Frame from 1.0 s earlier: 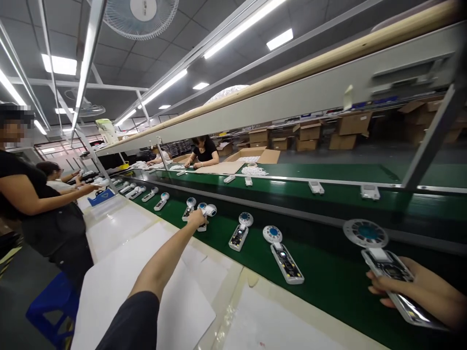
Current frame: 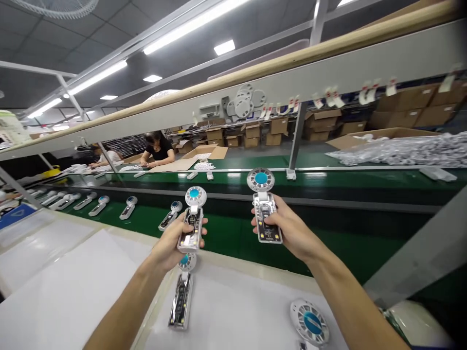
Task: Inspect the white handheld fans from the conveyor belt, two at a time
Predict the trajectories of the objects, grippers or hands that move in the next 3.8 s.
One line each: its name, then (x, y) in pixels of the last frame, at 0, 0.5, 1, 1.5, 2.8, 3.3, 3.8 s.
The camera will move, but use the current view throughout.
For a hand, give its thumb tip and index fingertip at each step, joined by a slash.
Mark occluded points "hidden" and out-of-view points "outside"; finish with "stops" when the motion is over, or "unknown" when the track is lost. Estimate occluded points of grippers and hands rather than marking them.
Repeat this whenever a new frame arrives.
white handheld fan: (192, 220) (209, 208) (206, 210) (208, 209) (146, 224) (178, 218) (190, 215)
white handheld fan: (265, 206) (259, 207) (247, 210) (252, 208) (317, 239) (276, 231) (266, 228)
left hand: (197, 227)/(198, 213) (220, 227)/(212, 199) (224, 228)/(215, 198) (225, 234)/(214, 199) (166, 206)/(160, 212) unknown
right hand: (262, 218)/(259, 196) (258, 223)/(260, 191) (249, 225)/(253, 196) (254, 227)/(257, 191) (301, 215)/(303, 216) unknown

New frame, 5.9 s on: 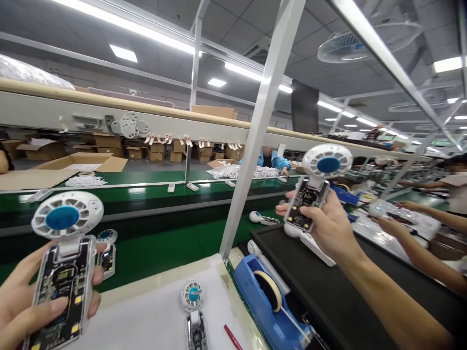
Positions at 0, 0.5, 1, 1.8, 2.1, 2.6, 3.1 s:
white handheld fan: hidden outside outside (102, 225) (106, 224) (48, 254) (30, 258)
white handheld fan: (314, 189) (155, 191) (149, 215) (170, 213) (172, 213) (194, 227) (217, 208)
right hand: (297, 207)/(308, 192) (107, 233)/(127, 172) (125, 232)/(139, 197) (158, 227)/(163, 199) (159, 225)/(166, 197) (171, 224)/(177, 219) (170, 211)/(174, 210)

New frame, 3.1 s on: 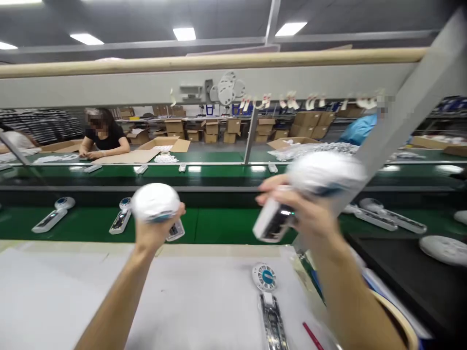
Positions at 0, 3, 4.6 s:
white handheld fan: (161, 211) (41, 214) (41, 214)
white handheld fan: (306, 194) (152, 205) (152, 205)
white handheld fan: hidden (195, 197) (210, 195)
white handheld fan: hidden (322, 146) (249, 186)
left hand: (184, 205)/(175, 204) (210, 223)/(200, 185) (222, 209)/(211, 187)
right hand: (248, 191)/(249, 190) (282, 197)/(303, 129) (249, 202)/(249, 171)

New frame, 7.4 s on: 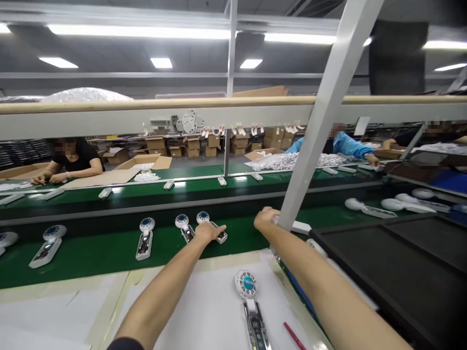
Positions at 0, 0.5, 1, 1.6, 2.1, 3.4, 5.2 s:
white handheld fan: (212, 227) (201, 226) (166, 212) (172, 207) (177, 202) (167, 200) hidden
white handheld fan: (288, 224) (252, 223) (215, 223) (211, 198) (210, 197) (206, 200) (220, 219)
left hand: (220, 228)/(214, 227) (204, 222)/(206, 226) (171, 211)/(176, 205) (185, 220)/(173, 197) stops

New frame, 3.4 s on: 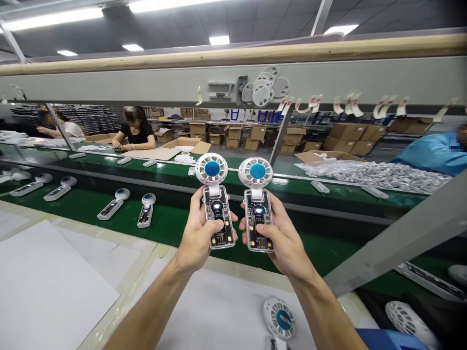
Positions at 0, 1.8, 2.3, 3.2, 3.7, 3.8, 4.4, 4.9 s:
white handheld fan: (216, 200) hidden (216, 234) (116, 216) stops
white handheld fan: (258, 204) (262, 228) (265, 230) (145, 201) stops
white handheld fan: (427, 279) (427, 279) (427, 279) (345, 256) (284, 230) (266, 236) hidden hidden
white handheld fan: hidden outside outside (386, 261) outside outside (367, 242) (249, 207)
right hand: (256, 222)/(258, 189) (249, 220)/(255, 217) (251, 250)/(260, 253) (363, 249)/(368, 247) outside outside (370, 277)/(325, 209) (242, 225)/(243, 188)

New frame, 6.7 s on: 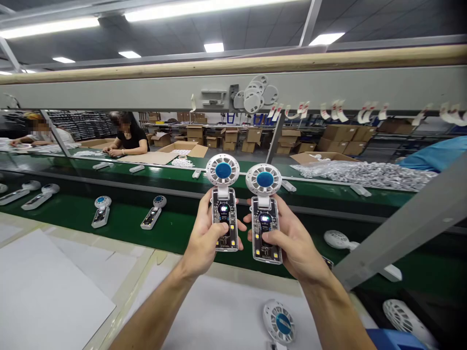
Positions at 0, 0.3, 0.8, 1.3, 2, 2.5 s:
white handheld fan: (224, 202) (224, 202) (197, 217) (179, 208) (196, 220) (189, 225)
white handheld fan: (265, 213) (269, 212) hidden hidden (279, 236) (279, 236)
white handheld fan: outside outside outside outside outside (250, 238)
white handheld fan: (358, 253) (358, 253) (358, 253) (328, 248) (309, 245) (296, 238)
left hand: (229, 221)/(220, 189) (230, 221)/(219, 190) (213, 210)/(190, 200) (199, 203)/(191, 203) (212, 222)/(209, 214) (241, 239)/(249, 229)

